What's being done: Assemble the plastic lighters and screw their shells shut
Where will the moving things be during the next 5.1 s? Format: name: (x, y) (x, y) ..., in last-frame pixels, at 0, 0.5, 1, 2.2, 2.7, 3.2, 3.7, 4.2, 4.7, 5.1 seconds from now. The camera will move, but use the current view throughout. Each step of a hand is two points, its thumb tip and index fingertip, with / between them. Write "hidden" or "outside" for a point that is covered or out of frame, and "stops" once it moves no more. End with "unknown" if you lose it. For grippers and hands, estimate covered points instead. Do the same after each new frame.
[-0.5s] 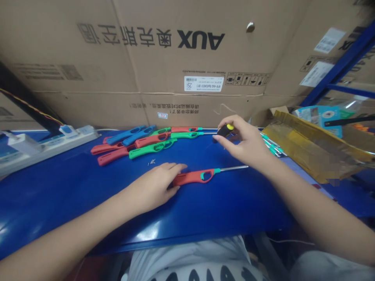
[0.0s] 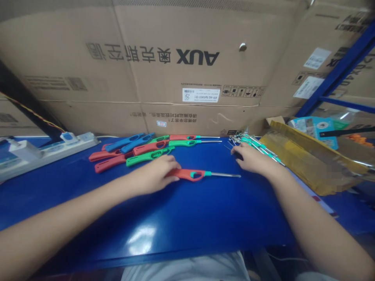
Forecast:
red plastic lighter: (191, 175) (187, 136) stops
black and yellow screwdriver: (236, 154) hidden hidden hidden hidden (238, 161) stops
green lighter shell half: (146, 157) (146, 157) (146, 157) (159, 151) (165, 146) (197, 182) (193, 172) (191, 174) stops
green lighter shell half: (146, 159) (146, 159) (146, 159) (159, 154) (165, 150) (196, 186) (196, 178) (198, 192) (194, 188) (193, 190)
left hand: (177, 178)/(180, 174) (179, 137)/(179, 135) (180, 137)/(179, 134) (156, 157)/(159, 152) (163, 153)/(166, 147) (195, 190)/(201, 181) (181, 182)/(187, 164) (185, 185)/(187, 177) (177, 184)/(183, 183) (182, 191)/(184, 181)
right hand: (239, 160)/(232, 156) (240, 163)/(235, 157) (220, 158)/(220, 160) (212, 162)/(207, 159) (211, 161)/(206, 157) (207, 191)/(211, 188) (211, 167)/(213, 172) (209, 185)/(210, 179) (207, 184)/(206, 182) (208, 185)/(207, 184)

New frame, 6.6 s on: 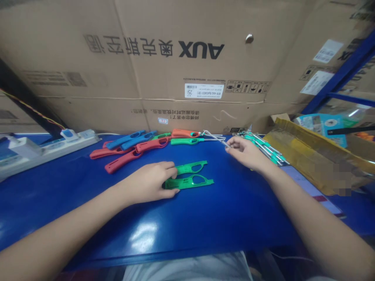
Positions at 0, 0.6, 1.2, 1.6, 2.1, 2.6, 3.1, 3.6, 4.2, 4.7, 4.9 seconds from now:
metal nozzle tube with teal tip: (229, 145) (208, 165) (208, 175) (208, 179) (210, 179) (210, 180) stops
left hand: (177, 189)/(174, 182) (182, 175)/(179, 167) (181, 175)/(181, 173) (183, 180)/(185, 179) (183, 181)/(185, 179) (185, 181)/(186, 180) (186, 182)/(187, 180) (187, 182)/(187, 180) stops
right hand: (224, 150)/(227, 149) (209, 169)/(211, 170) (211, 178)/(209, 176) (212, 180)/(211, 180) (213, 181)/(213, 181) (214, 179)/(218, 183) (209, 180)/(213, 182) (208, 181)/(206, 179) (202, 182)/(203, 180) (201, 186)/(204, 185) (200, 187)/(204, 185)

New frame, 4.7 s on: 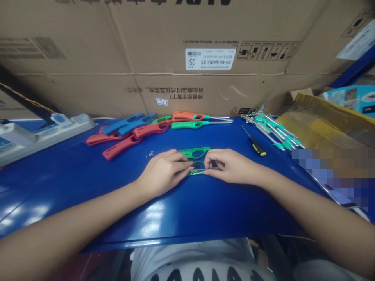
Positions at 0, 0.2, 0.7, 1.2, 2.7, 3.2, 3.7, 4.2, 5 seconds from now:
left hand: (192, 168)/(193, 166) (190, 169)/(194, 165) (189, 165)/(192, 165) (187, 167)/(187, 168) (193, 180)/(198, 172) (191, 178)/(194, 172) (190, 178)/(195, 173) (189, 178)/(195, 171) (190, 177)/(199, 174)
right hand: (205, 173)/(209, 171) (205, 173)/(209, 171) (206, 173)/(209, 171) (206, 173)/(209, 171) (206, 170)/(209, 172) (210, 172)/(207, 171) (213, 177)/(212, 176) (213, 178)/(214, 177) (209, 169)/(204, 172)

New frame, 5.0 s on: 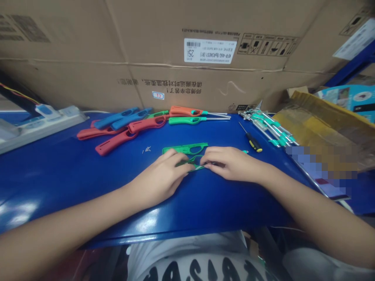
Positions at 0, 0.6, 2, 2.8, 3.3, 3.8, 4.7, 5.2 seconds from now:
metal nozzle tube with teal tip: (215, 163) (215, 164) (215, 162) (217, 163) (216, 163) (216, 162) (217, 163) (227, 159)
right hand: (207, 165)/(202, 168) (207, 166)/(203, 170) (203, 163)/(204, 165) (203, 165)/(207, 168) (204, 164)/(206, 168) (205, 164)/(205, 167) (214, 168)/(208, 169) (220, 141)/(214, 139)

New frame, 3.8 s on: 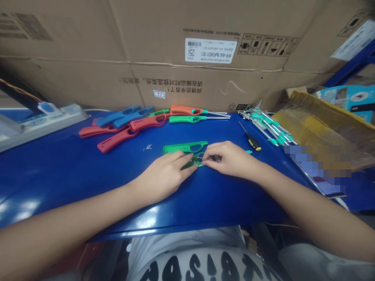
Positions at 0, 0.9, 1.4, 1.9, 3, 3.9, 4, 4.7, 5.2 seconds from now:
teal plastic trigger: hidden hidden hidden hidden (218, 143) (203, 154) (201, 159) (196, 160) (195, 161)
left hand: (187, 172)/(197, 166) (184, 169)/(196, 164) (183, 170)/(195, 165) (181, 168)/(196, 167) (193, 168)/(194, 167) (190, 165)/(195, 164) (190, 164)/(194, 165) (194, 169)/(192, 169) (189, 168)/(189, 160)
right hand: (205, 162)/(205, 165) (214, 165)/(207, 166) (220, 139)/(214, 138) (266, 128)/(262, 124) (225, 148)/(224, 144) (211, 156)/(212, 157) (208, 160)/(209, 160) (203, 161)/(204, 162) (203, 162)/(203, 163)

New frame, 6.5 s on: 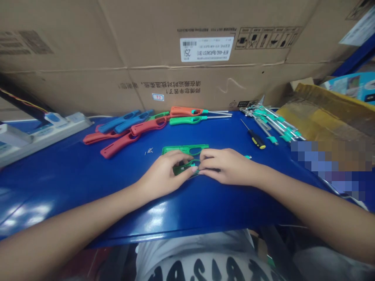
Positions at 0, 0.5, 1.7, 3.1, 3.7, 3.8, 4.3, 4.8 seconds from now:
small white igniter: hidden hidden hidden (230, 118) (181, 144) (184, 149) (186, 154) (188, 156)
left hand: (196, 169)/(196, 161) (193, 169)/(196, 165) (187, 166)/(192, 157) (189, 162)/(197, 149) (186, 146)/(186, 157) (189, 150)/(188, 161) (184, 150)/(191, 162) (188, 154)/(193, 159)
right hand: (202, 172)/(201, 173) (202, 172)/(201, 168) (209, 169)/(201, 159) (229, 126)/(232, 127) (204, 175)/(199, 173) (203, 174)/(199, 173) (202, 170)/(198, 168) (202, 169)/(200, 168)

